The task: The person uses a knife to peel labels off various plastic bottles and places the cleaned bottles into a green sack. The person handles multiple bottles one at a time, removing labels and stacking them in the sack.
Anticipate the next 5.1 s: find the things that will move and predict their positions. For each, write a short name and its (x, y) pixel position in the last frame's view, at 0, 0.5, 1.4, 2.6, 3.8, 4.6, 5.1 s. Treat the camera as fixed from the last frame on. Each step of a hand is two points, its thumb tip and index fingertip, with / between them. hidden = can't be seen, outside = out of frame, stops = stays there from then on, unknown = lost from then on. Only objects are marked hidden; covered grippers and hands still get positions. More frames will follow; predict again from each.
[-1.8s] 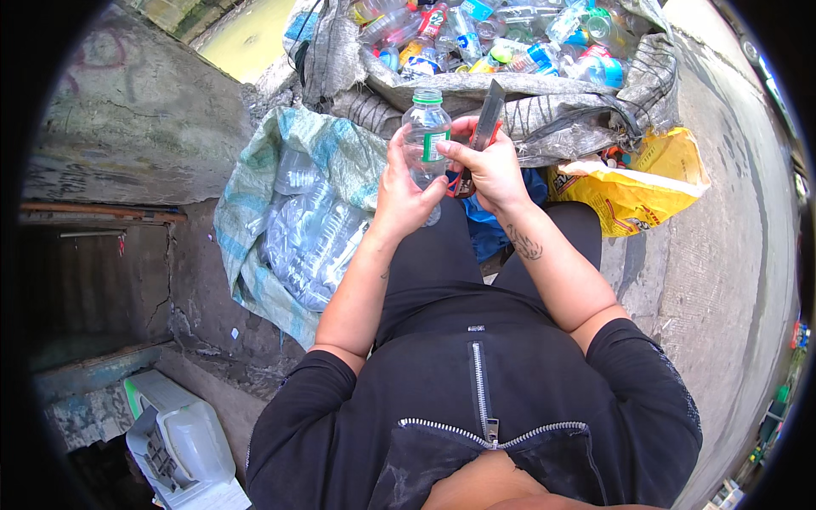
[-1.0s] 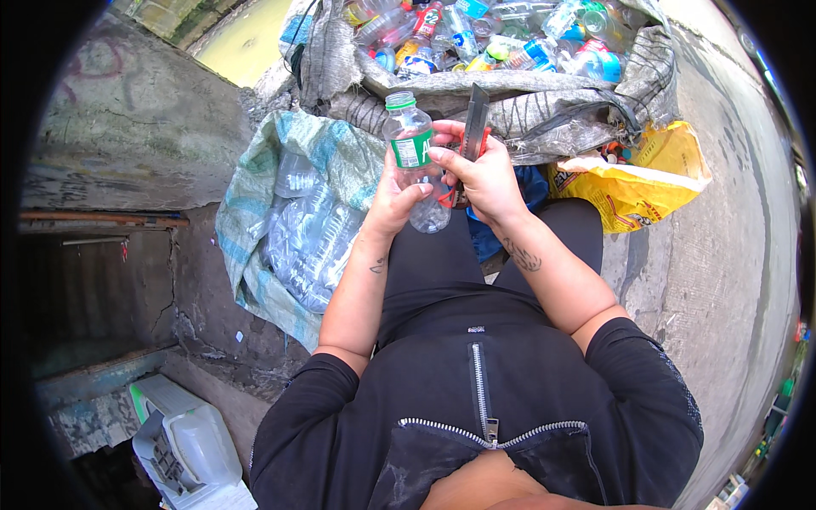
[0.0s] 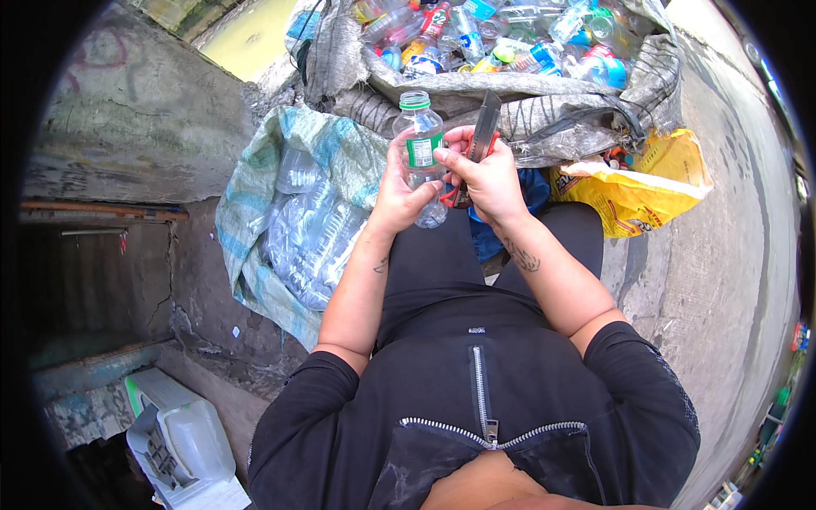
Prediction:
red utility knife: (478, 145) (474, 146) (458, 169) (504, 185) hidden (543, 109) (539, 138)
small clear bottle with green neck ring: (422, 158) (423, 154) (427, 181) hidden hidden hidden hidden
green bottle label: (425, 149) (428, 150) (434, 164) hidden hidden hidden hidden
crumpled clear water bottle with blue neck ring: (422, 64) (422, 64) (422, 64) (422, 64) (429, 66) (491, 44) (488, 104)
blue and white bottle label: (421, 65) (421, 65) (421, 65) (421, 65) (427, 67) (467, 15) (461, 66)
left hand: (438, 182)/(415, 127) (438, 175)/(409, 126) (437, 184)/(422, 153) (274, 172)/(346, 140) (422, 77)/(400, 73) (463, 42)/(433, 20) (460, 59)/(443, 60)
right hand: (437, 151)/(448, 136) (435, 151)/(445, 146) (448, 178)/(449, 166) (503, 189)/(507, 177) (514, 198)/(508, 183) (501, 104)/(513, 93) (500, 143)/(510, 141)

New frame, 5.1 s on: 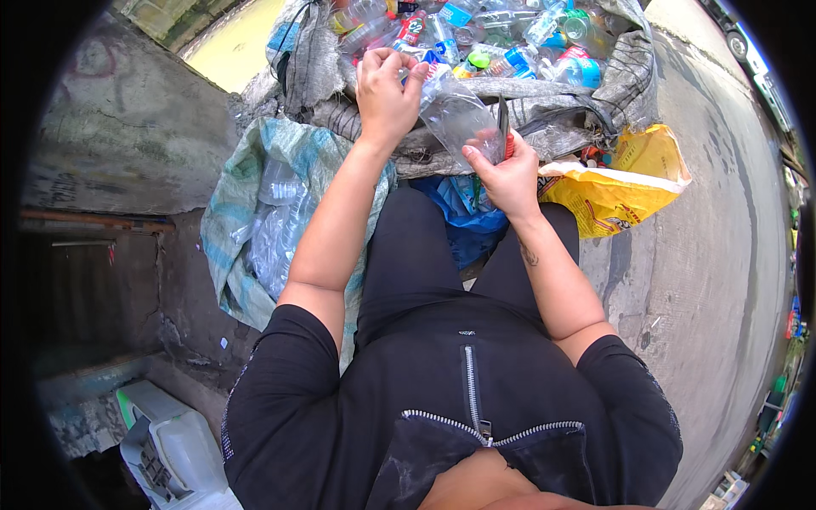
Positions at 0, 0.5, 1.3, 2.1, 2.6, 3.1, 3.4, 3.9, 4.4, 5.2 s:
red utility knife: (506, 140) (482, 161) (467, 180) (511, 152) (476, 156) (433, 149) (473, 166) (463, 174) (474, 115) (489, 148)
crumpled clear water bottle with blue neck ring: (450, 110) (441, 110) (418, 140) (444, 132) (401, 134) (398, 136) (415, 140) (409, 146) (440, 161) (435, 196)
blue and white bottle label: (422, 74) (424, 75) (393, 113) (413, 106) (375, 109) (390, 117) (396, 108) (385, 122) (406, 131) (426, 164)
left hand: (428, 67)/(412, 69) (415, 65)/(415, 75) (403, 107)/(393, 122) (362, 104)/(354, 97) (360, 116)/(368, 107) (376, 121)/(382, 116) (385, 115)/(379, 104) (353, 122)/(368, 113) (387, 122)/(404, 123) (411, 162)/(441, 143)
right hand: (467, 148)/(478, 145) (470, 160)/(480, 162) (464, 183)/(476, 181) (477, 164)/(482, 157) (464, 147)/(471, 153) (432, 160)/(443, 156) (445, 169)/(456, 151) (439, 176)/(441, 163) (435, 141)/(449, 101) (460, 174)/(464, 154)

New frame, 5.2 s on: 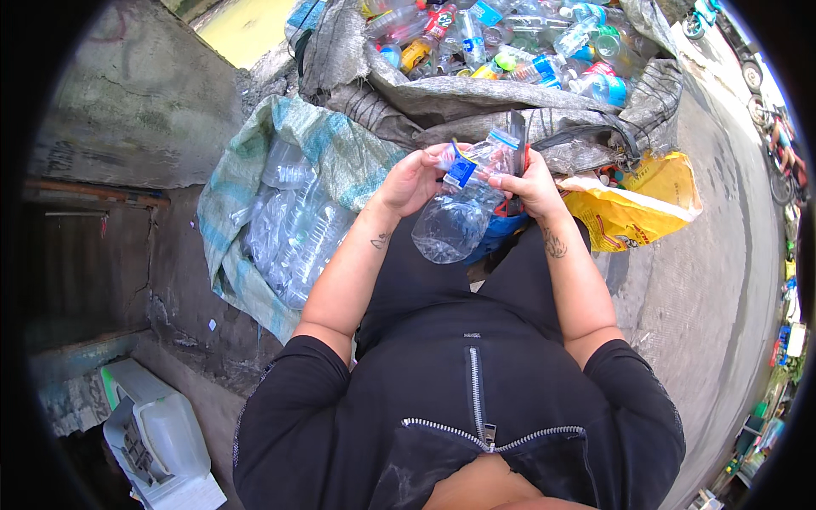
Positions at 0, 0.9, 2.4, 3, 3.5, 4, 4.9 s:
red utility knife: (520, 156) (541, 152) (498, 215) (501, 219) (504, 209) (514, 195) (480, 219)
crumpled clear water bottle with blue neck ring: (464, 200) (499, 193) hidden hidden hidden (451, 167) hidden
blue and white bottle label: (458, 166) (473, 166) (482, 234) hidden hidden hidden hidden
left hand: (439, 160)/(470, 145) (475, 169)/(471, 169) (466, 263)/(476, 255) (475, 176)/(468, 162) (451, 186)/(449, 167) (451, 180)/(446, 167) (392, 55)/(384, 46)
right hand: (488, 179)/(493, 158) (505, 169)/(512, 147) (498, 229)/(500, 212) (500, 234)/(503, 218) (499, 216)/(506, 207) (489, 194)/(490, 168) (486, 226)/(482, 217)

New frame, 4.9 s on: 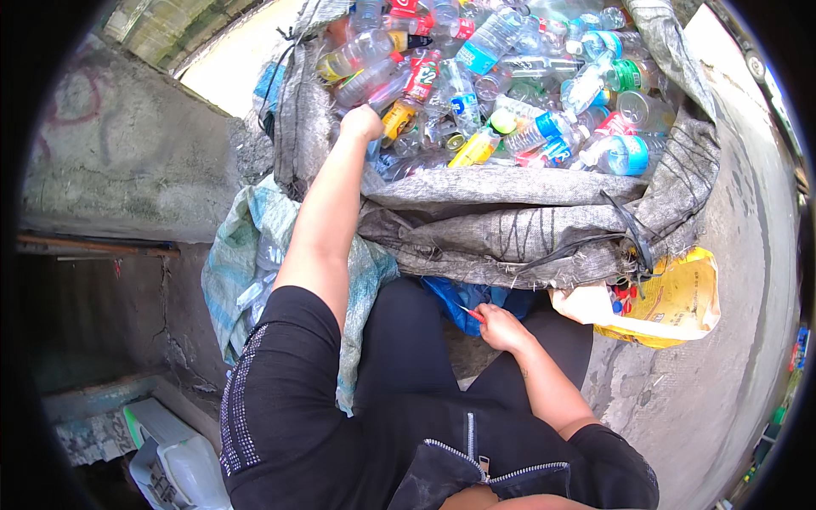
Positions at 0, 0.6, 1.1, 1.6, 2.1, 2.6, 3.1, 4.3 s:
red utility knife: (477, 315) (477, 309) (515, 290) (527, 270) (526, 273) (534, 284) (496, 309) (529, 256)
teardrop-shaped bottle with pale blue label: hidden (383, 109) (219, 261) (268, 412) hidden hidden hidden hidden
clear C2 drink bottle: (422, 78) (422, 78) (422, 78) (422, 78) (422, 78) (422, 78) (422, 78) (435, 166)
red C2 bottle label: (422, 78) (422, 78) (422, 78) (422, 78) (422, 78) (422, 78) (422, 78) (435, 169)
left hand: (373, 125)/(365, 112) (371, 96)/(395, 79) (202, 267)/(186, 246) (257, 414)/(244, 401) (118, 472)/(118, 479) (187, 419)/(174, 414) (322, 219)/(306, 184) (421, 176)/(420, 146)
right hand: (483, 324)/(480, 312) (474, 321)/(479, 312) (503, 300)/(503, 292) (516, 272)/(517, 271) (511, 266)/(509, 264) (522, 276)/(523, 280) (487, 309)/(488, 304) (527, 267)/(528, 225)

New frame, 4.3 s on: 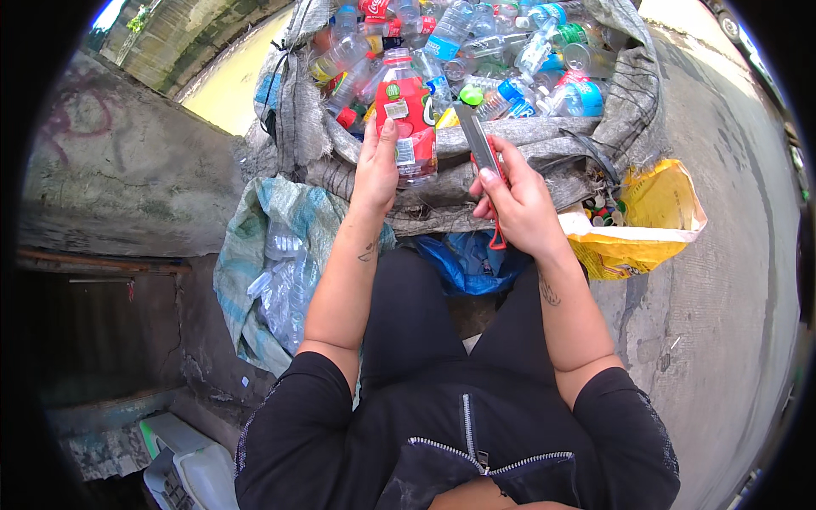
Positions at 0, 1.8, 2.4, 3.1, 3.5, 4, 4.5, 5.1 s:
red utility knife: (486, 166) (456, 220) (506, 195) (500, 189) (508, 187) (474, 261) (492, 247) (486, 240)
clear C2 drink bottle: (405, 119) (379, 140) (405, 164) (471, 219) (449, 224) (265, 276) hidden hidden
red C2 bottle label: (405, 121) (383, 145) (406, 169) (477, 210) (476, 206) (446, 261) hidden hidden
Cobra bottle with yellow label: (449, 117) (449, 117) (449, 117) (449, 117) (449, 117) (449, 117) (449, 117) (432, 73)
left hand: (390, 117)/(391, 103) (389, 165)/(338, 135) (403, 187)/(398, 154) (479, 255)/(459, 192) (425, 260)/(435, 217) (282, 293)/(259, 279) (369, 138)/(351, 114) (439, 71)/(433, 66)
right hand: (484, 172)/(481, 143) (461, 238)/(455, 191) (464, 202)/(480, 164) (475, 200)/(475, 193) (503, 187)/(505, 179) (477, 256)/(477, 250) (487, 246)/(496, 245) (485, 246)/(485, 231)

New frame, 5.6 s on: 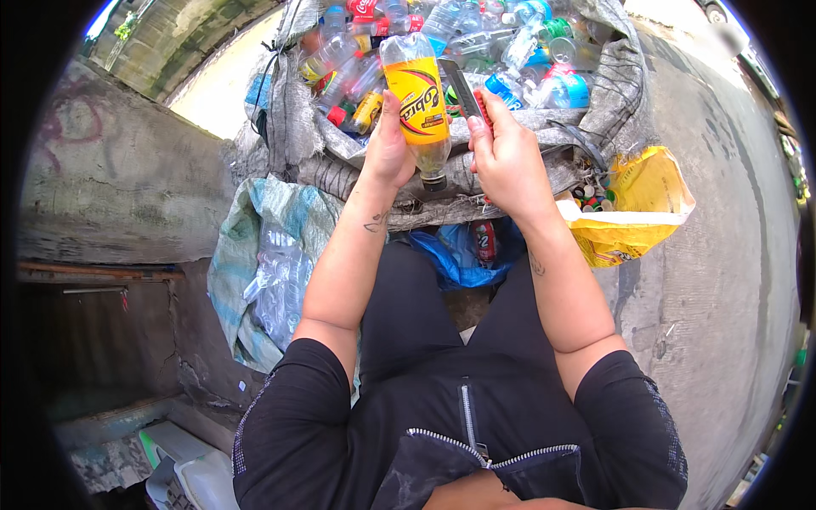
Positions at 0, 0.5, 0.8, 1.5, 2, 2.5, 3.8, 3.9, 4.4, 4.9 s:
red utility knife: (477, 112) (461, 153) (455, 196) (442, 219) (444, 228) (437, 219) (479, 196) (477, 191) (454, 196) (487, 187)
Cobra bottle with yellow label: (418, 107) (405, 140) (369, 130) (354, 146) (360, 152) (362, 159) (403, 191) (407, 189) (394, 202) (411, 209)
left hand: (382, 91)/(428, 84) (364, 125)/(405, 98) (321, 121)/(374, 93) (310, 140)/(372, 106) (314, 141)/(380, 113) (317, 145)/(384, 121) (384, 176)/(401, 144) (395, 179)/(408, 151) (407, 234)/(430, 195) (409, 243)/(440, 216)
right hand: (472, 121)/(473, 101) (465, 171)/(463, 132) (463, 218)/(460, 176) (456, 238)/(444, 196) (458, 248)/(444, 207) (448, 238)/(436, 195) (437, 228)/(452, 186) (442, 221)/(451, 192) (451, 205)/(462, 195) (456, 192)/(457, 192)

